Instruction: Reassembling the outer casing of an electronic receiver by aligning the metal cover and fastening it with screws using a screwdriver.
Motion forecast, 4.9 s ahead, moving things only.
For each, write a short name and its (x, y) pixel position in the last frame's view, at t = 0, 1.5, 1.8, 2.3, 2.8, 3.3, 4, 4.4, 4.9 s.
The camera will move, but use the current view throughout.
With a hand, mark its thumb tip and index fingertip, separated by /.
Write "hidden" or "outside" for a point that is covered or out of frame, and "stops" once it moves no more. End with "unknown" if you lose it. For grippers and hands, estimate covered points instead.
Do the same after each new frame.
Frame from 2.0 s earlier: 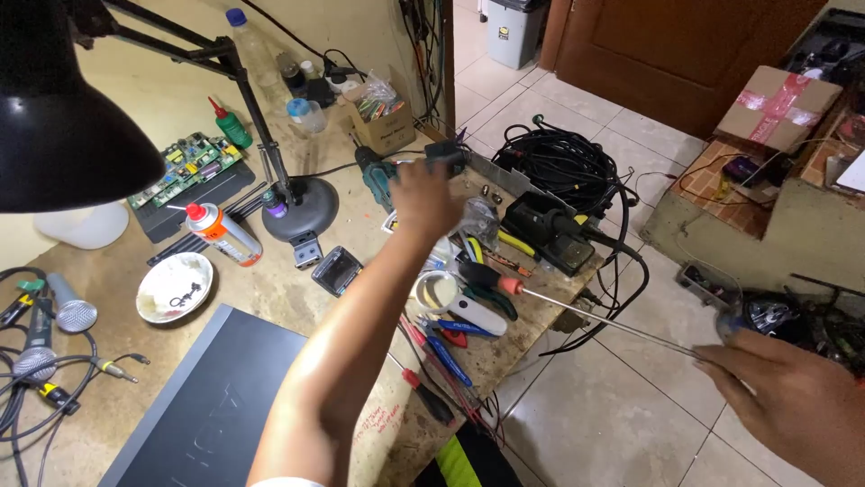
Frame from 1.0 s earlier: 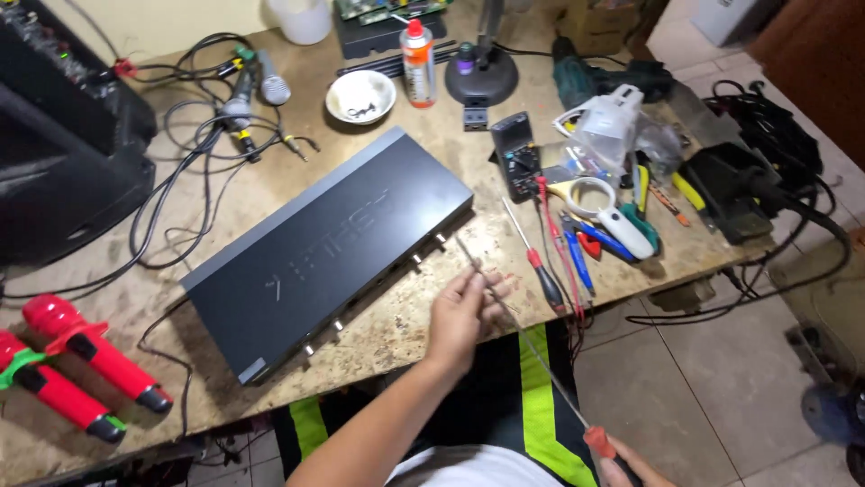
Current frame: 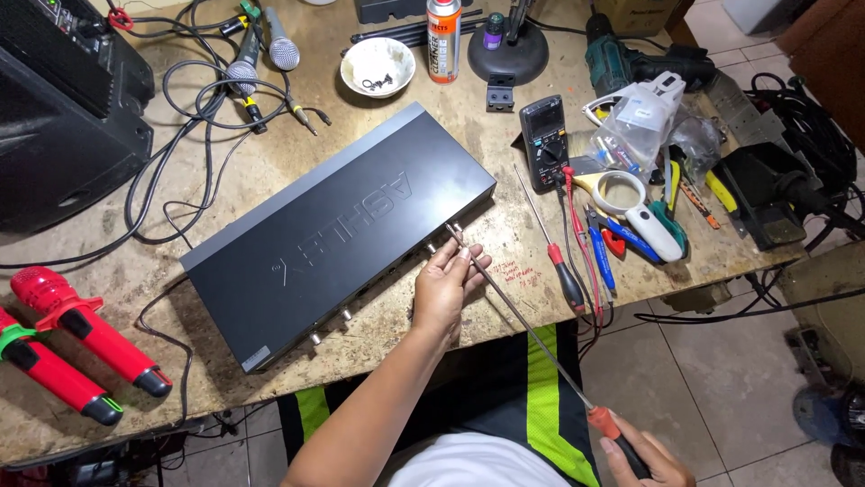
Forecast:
long screwdriver with red and black handle: (549, 354) (551, 353) (555, 361) (469, 441) (457, 451) (466, 442) (461, 452) (458, 443) (449, 455)
black Ashley receiver: (341, 237) (337, 234) (341, 229) (344, 223) (336, 234) (329, 238) (324, 240) (314, 243) (322, 247)
left hand: (466, 258)/(456, 236) (404, 143)/(367, 130) (372, 219)/(370, 194) (313, 329)/(308, 309) (321, 332)/(312, 307) (319, 332)/(311, 308) (320, 331)/(313, 308) (324, 335)/(313, 308) (308, 354)/(299, 316)
right hand: (606, 439)/(607, 412) (608, 435)/(614, 407) (613, 447)/(622, 422) outside outside outside outside outside outside

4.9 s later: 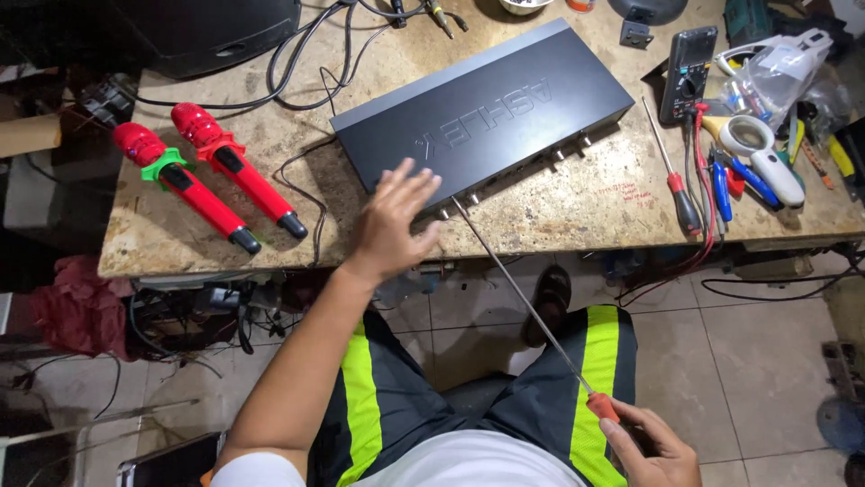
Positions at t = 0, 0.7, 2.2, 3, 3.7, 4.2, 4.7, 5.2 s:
long screwdriver with red and black handle: (551, 338) (566, 341) (724, 81) (708, 88) stops
black Ashley receiver: (482, 118) (497, 123) (486, 124) (499, 94) (490, 80) (490, 81) (492, 81) (492, 93)
left hand: (443, 221)/(442, 183) (405, 224)/(407, 206) (386, 212)/(355, 189) (353, 184)/(346, 175) (355, 150)/(337, 148) (357, 148)/(345, 154) (353, 151)/(346, 157) (336, 129)/(346, 146)
right hand: (600, 421)/(604, 406) (614, 429)/(617, 411) (722, 131)/(737, 116) (634, 46)/(630, 58) (629, 1)/(627, 19) (629, 7)/(629, 24) (630, 9)/(629, 26) (632, 27)/(632, 46)

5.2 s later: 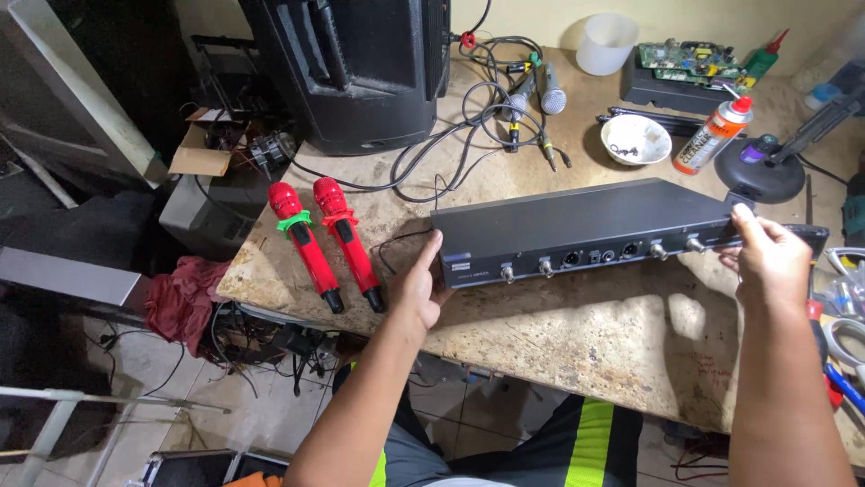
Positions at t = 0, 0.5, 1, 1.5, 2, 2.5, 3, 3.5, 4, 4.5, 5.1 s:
long screwdriver with red and black handle: (811, 241) (811, 241) (811, 241) (811, 241) (811, 241) (811, 241) (811, 241) (811, 241) (836, 278) outside outside
black Ashley receiver: (584, 230) (561, 280) (497, 301) (503, 289) (574, 270) (582, 261) (575, 254) (564, 250) (600, 253) (584, 252) (597, 257)
left hand: (441, 232)/(443, 243) (466, 341)/(463, 329) (492, 414)/(442, 377) (511, 403)/(462, 381) (550, 368)/(574, 383) (551, 365)/(588, 382) (544, 363)/(562, 385) (552, 351)/(565, 396) (588, 377)/(590, 373) (578, 388)/(571, 370) (806, 429)/(807, 411)
right hand: (736, 206)/(734, 220) (717, 257)/(715, 254) (609, 205)/(605, 198) (589, 188)/(597, 188) (652, 393)/(661, 350) (645, 382)/(673, 356) (652, 368)/(672, 349) (752, 354)/(773, 343) (827, 328)/(833, 345) outside outside

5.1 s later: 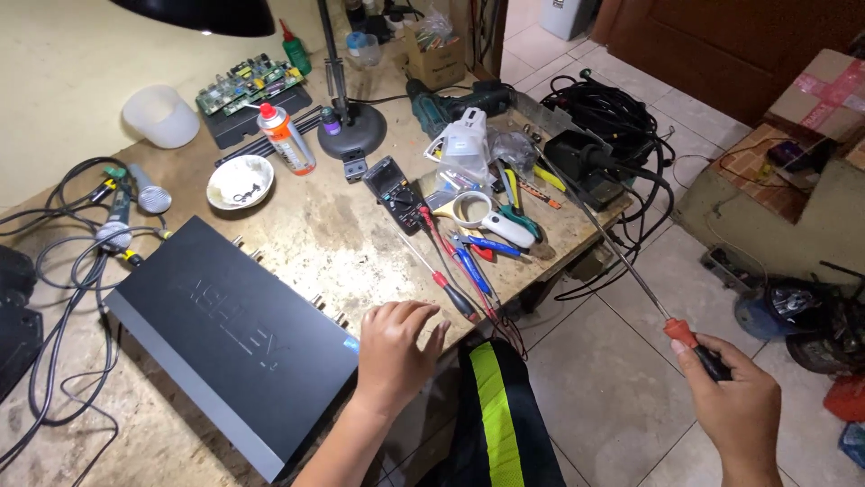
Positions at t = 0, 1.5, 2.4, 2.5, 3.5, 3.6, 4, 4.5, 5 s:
long screwdriver with red and black handle: (630, 268) (568, 267) (544, 261) (544, 260) (536, 268) (533, 268) (529, 267) (530, 267) (461, 294)
small white bowl of screws: (241, 184) (259, 193) (339, 207) stops
left hand: (448, 326)/(441, 312) (268, 229)/(271, 228) (322, 212)/(318, 204) (326, 213)/(323, 208) (333, 209)/(329, 209) (335, 218)/(331, 213) (341, 222)/(335, 221) (325, 191)/(325, 195) (314, 216)/(310, 203)
right hand: (682, 348)/(689, 344) (627, 340)/(634, 330) (596, 325)/(608, 319) (595, 324)/(610, 317) (582, 323)/(594, 318) (580, 322)/(597, 315) (575, 323)/(589, 315) (577, 324)/(592, 317) (533, 352)/(536, 345)

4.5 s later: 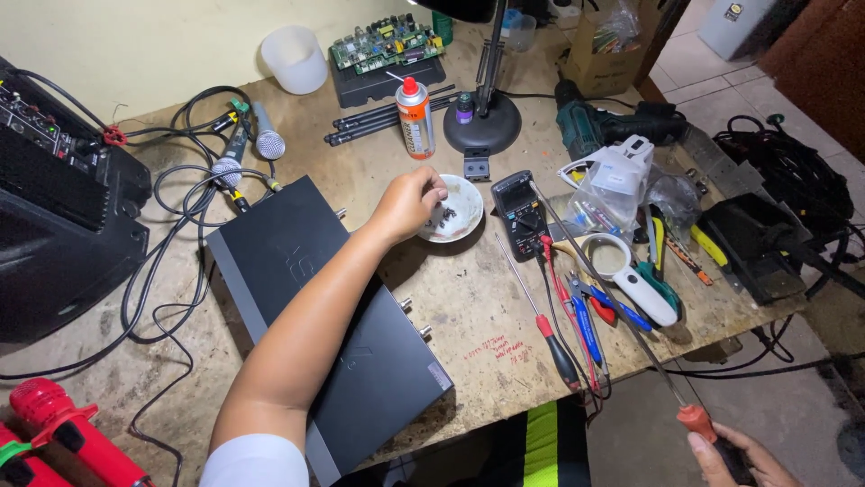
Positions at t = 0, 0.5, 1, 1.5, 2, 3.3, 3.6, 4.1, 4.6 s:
long screwdriver with red and black handle: (641, 338) (566, 361) outside outside outside outside outside outside outside
small black screw: hidden (444, 222) (390, 351) outside (397, 465) hidden hidden hidden hidden
left hand: (442, 191)/(440, 195) (433, 226)/(431, 209) (379, 353)/(377, 343) outside (393, 476)/(403, 449) outside/(407, 466) outside outside (359, 486)/(343, 467)
right hand: (689, 432)/(708, 427) (636, 457)/(640, 447) outside outside outside outside outside outside outside

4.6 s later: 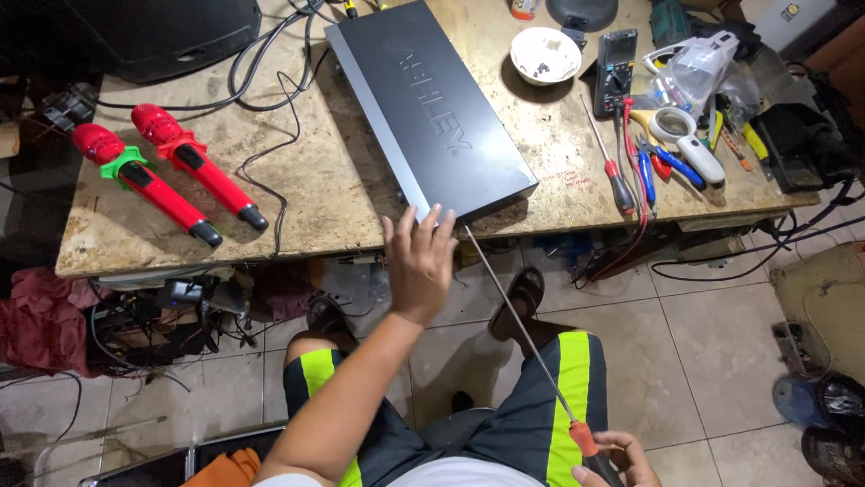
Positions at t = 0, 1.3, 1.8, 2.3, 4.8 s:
long screwdriver with red and black handle: (541, 358) (539, 361) (540, 360) (540, 358) (585, 285)
left hand: (452, 238)/(450, 211) (425, 235)/(445, 219) (431, 237)/(444, 218) (429, 235)/(446, 218) (575, 40)/(567, 37)
right hand: (567, 467)/(594, 440) (590, 441)/(575, 440) (570, 460)/(575, 437) (590, 450)/(577, 438) (619, 367)/(604, 354)

